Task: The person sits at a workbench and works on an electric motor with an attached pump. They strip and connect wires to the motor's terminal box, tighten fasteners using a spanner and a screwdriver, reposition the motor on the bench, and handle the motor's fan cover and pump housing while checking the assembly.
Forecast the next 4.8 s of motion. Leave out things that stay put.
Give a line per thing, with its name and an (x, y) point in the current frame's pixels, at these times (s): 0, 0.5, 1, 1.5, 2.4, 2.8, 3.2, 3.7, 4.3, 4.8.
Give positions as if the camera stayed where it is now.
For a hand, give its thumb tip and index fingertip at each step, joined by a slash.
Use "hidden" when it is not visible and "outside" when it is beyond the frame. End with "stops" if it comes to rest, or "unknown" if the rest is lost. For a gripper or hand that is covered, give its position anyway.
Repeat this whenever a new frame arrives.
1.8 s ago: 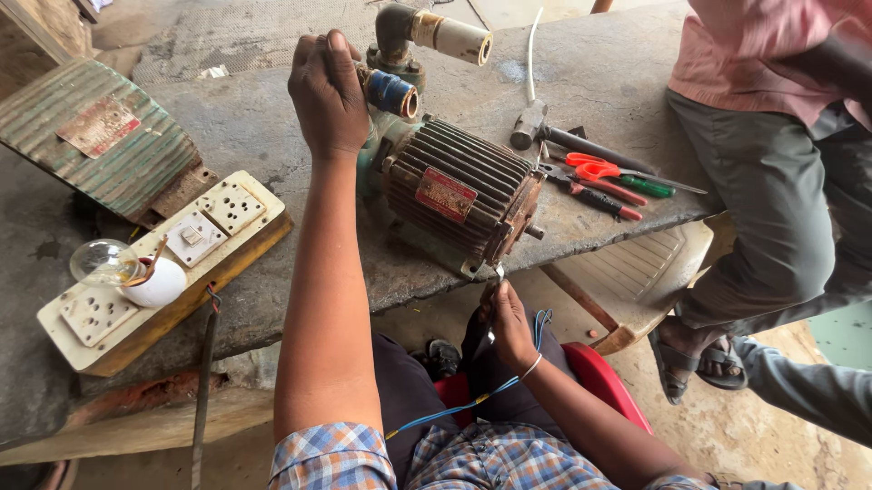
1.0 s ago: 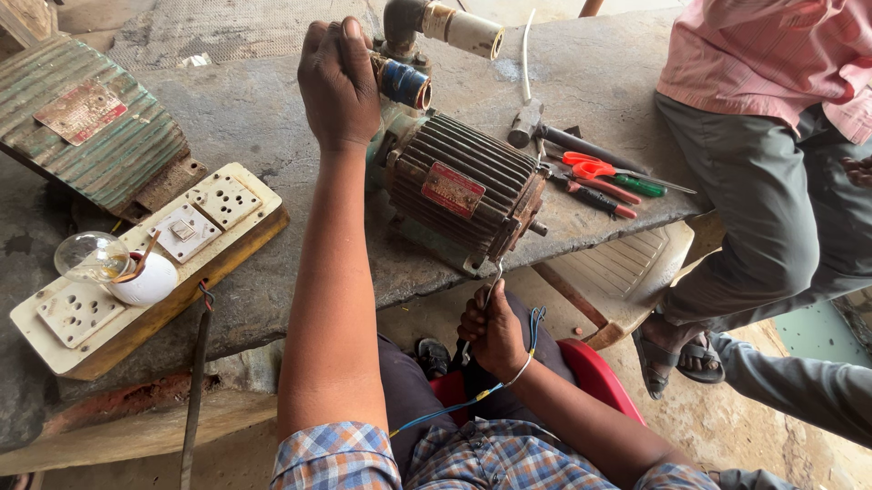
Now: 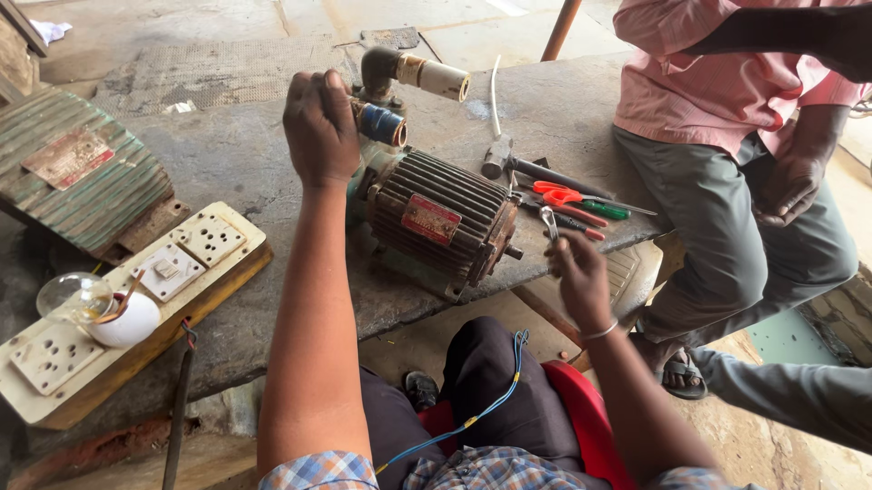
silver ring spanner: (556, 240) (601, 158) (573, 155) (564, 207) (571, 206) (573, 153) (571, 146) (582, 144) (570, 158) (590, 163)
right hand: (556, 243)/(548, 233) (540, 214)/(567, 196) (544, 199)/(531, 192) (533, 214)/(538, 212) (535, 215)/(534, 204) (543, 210)/(530, 193) (548, 206)/(538, 194) (552, 209)/(539, 198) (546, 212)/(539, 198) (552, 222)/(550, 211)

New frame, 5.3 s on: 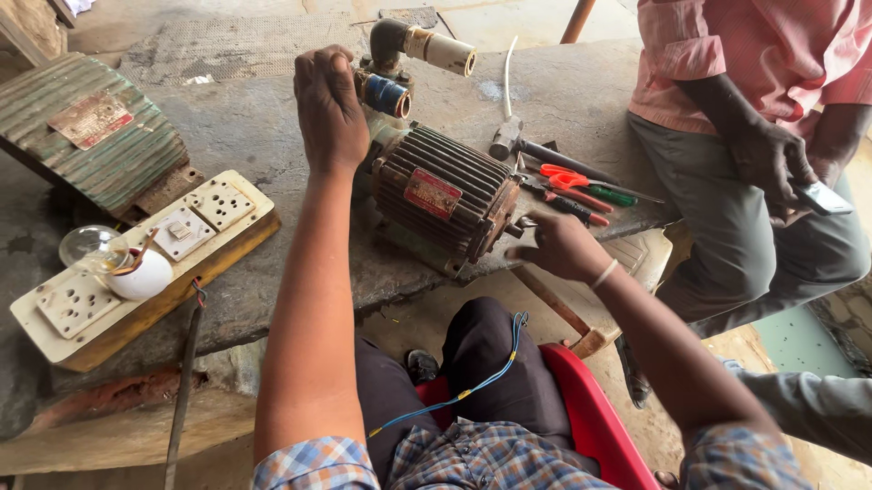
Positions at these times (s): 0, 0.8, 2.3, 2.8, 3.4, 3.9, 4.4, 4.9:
electric motor with attached pump: (421, 163) (393, 180) (389, 165) stops
silver ring spanner: (545, 229) (487, 364) (485, 368) (480, 283) (490, 296) (495, 364) (480, 385) (475, 390)
left hand: (341, 60)/(350, 61) (291, 67)/(312, 51) (457, 256)/(453, 253) unknown
right hand: (513, 252)/(527, 233) (459, 355)/(453, 333) (473, 333)/(459, 334) (457, 291)/(448, 293) (465, 293)/(454, 295) (482, 327)/(467, 330) (469, 342)/(451, 350) (466, 346)/(448, 355)

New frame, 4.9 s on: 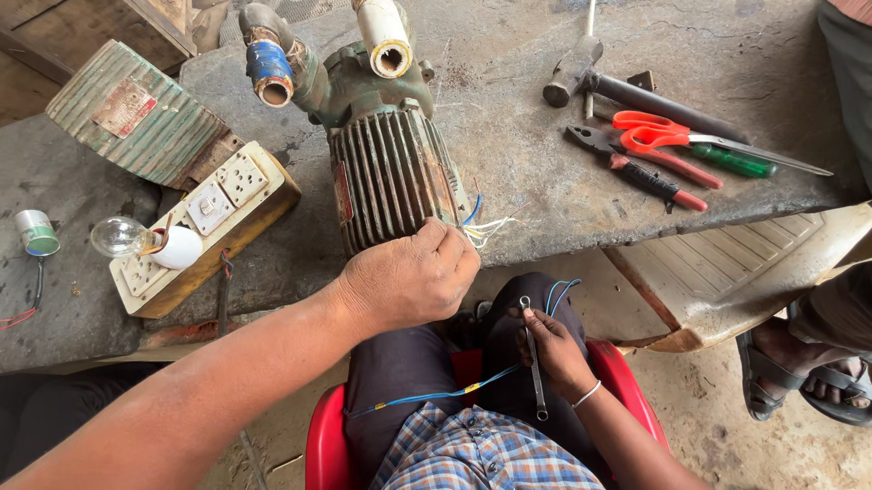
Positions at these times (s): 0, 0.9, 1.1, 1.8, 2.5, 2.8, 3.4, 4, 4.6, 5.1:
silver ring spanner: (533, 358) (552, 338) (554, 335) (550, 335) (562, 328) (558, 339) (555, 347) (597, 290) (619, 276) (662, 255)
left hand: (448, 276)/(446, 248) (381, 257)/(375, 249) (393, 254)/(388, 245) (433, 258)/(437, 248) (490, 225)/(490, 213) (481, 238)/(481, 223) (415, 243)/(406, 218) (438, 232)/(430, 219) (464, 218)/(467, 198) (448, 247)/(447, 237)
right hand: (528, 312)/(510, 316) (547, 290)/(529, 296) (548, 288)/(532, 294) (544, 290)/(527, 294) (557, 283)/(538, 287) (552, 294)/(536, 299) (554, 309)/(542, 309) (599, 245)/(575, 255) (616, 227)/(592, 236) (643, 244)/(637, 239)

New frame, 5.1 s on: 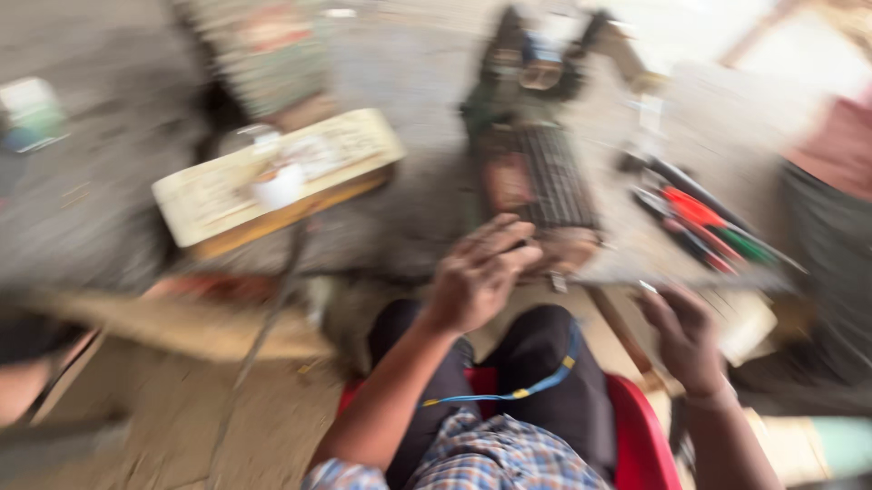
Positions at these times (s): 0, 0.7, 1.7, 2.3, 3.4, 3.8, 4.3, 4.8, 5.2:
silver ring spanner: (664, 310) (717, 233) (580, 352) (501, 368) (499, 367) (499, 367) (541, 314) (548, 286) (605, 251)
left hand: (517, 262)/(530, 251) (519, 275)/(527, 258) (537, 291)/(550, 279) (525, 264)/(523, 253) (532, 259)/(523, 255) (528, 256)/(523, 249) (558, 275)/(559, 235) (572, 242)/(568, 228) (569, 262)/(578, 227)
right hand: (650, 299)/(644, 295) (609, 268)/(616, 258) (603, 305)/(587, 318) (508, 318)/(500, 329) (507, 317)/(495, 326) (507, 318)/(494, 324) (543, 310)/(530, 300) (562, 262)/(551, 261) (581, 253)/(583, 246)

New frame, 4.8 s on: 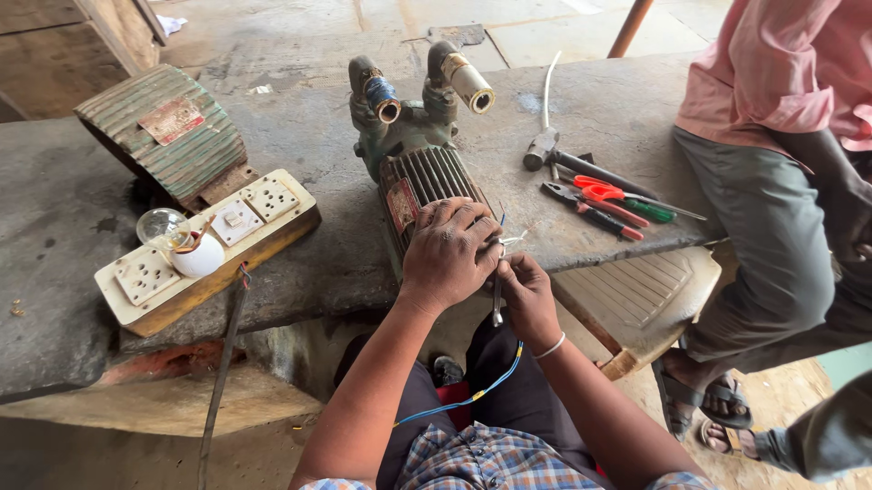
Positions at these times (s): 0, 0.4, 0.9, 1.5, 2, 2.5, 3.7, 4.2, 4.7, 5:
silver ring spanner: (497, 289) (541, 244) (575, 245) (553, 300) (546, 308) (546, 307) (549, 307) (563, 304) (610, 308) (632, 256)
small metal bolt: hidden hidden hidden hidden hidden hidden hidden (367, 308) (308, 261) (308, 261)
left hand: (497, 243)/(492, 231) (501, 262)/(500, 228) (491, 248)/(501, 237) (473, 262)/(465, 256) (458, 268)/(452, 267) (464, 262)/(457, 264) (482, 264)/(483, 262) (357, 325)/(353, 322) (367, 338)/(368, 329) (405, 348)/(410, 340)
right hand: (504, 263)/(496, 265) (519, 251)/(521, 245) (562, 248)/(568, 239) (567, 284)/(556, 290) (554, 293)/(546, 298) (555, 293)/(551, 300) (559, 292)/(550, 294) (576, 289)/(567, 296) (617, 279)/(606, 287) (627, 267)/(639, 241)

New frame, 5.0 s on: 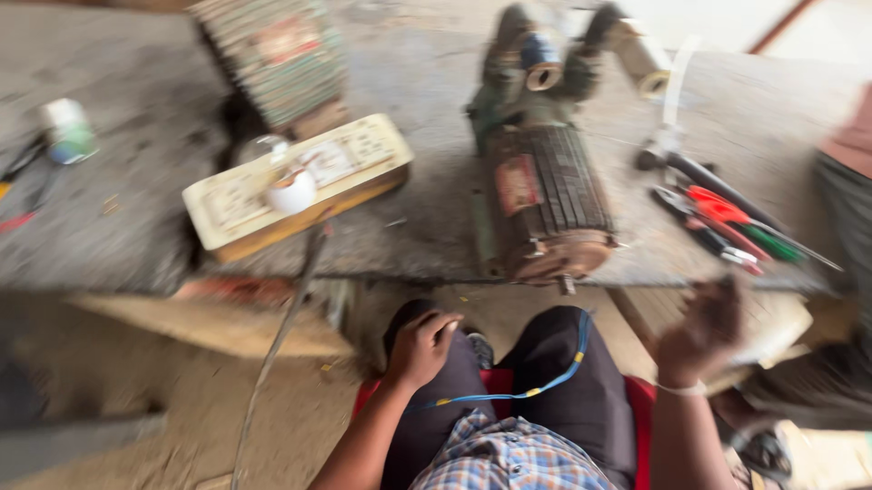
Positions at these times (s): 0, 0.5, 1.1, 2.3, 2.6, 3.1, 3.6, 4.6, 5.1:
electric motor with attached pump: (538, 157) (538, 157) (538, 157) (568, 171) (575, 166) (603, 169) (596, 163) (588, 165) (595, 166)
silver ring spanner: (722, 286) (677, 231) (769, 170) (640, 136) (663, 120) (736, 138) (709, 132) (705, 126) (718, 125)
left hand: (453, 322)/(458, 316) (448, 335)/(454, 327) (458, 332)/(462, 326) (432, 148)/(422, 121) (455, 220)/(441, 191) (468, 197)/(463, 182) (483, 185)/(492, 153) (501, 122)/(508, 100) (475, 85)/(485, 88)
right hand: (713, 295)/(736, 271) (677, 229)/(700, 211) (759, 174)/(783, 150) (652, 148)/(645, 135) (672, 142)/(663, 134) (729, 145)/(727, 139) (705, 137)/(705, 130) (706, 138)/(703, 130) (716, 137)/(713, 130)

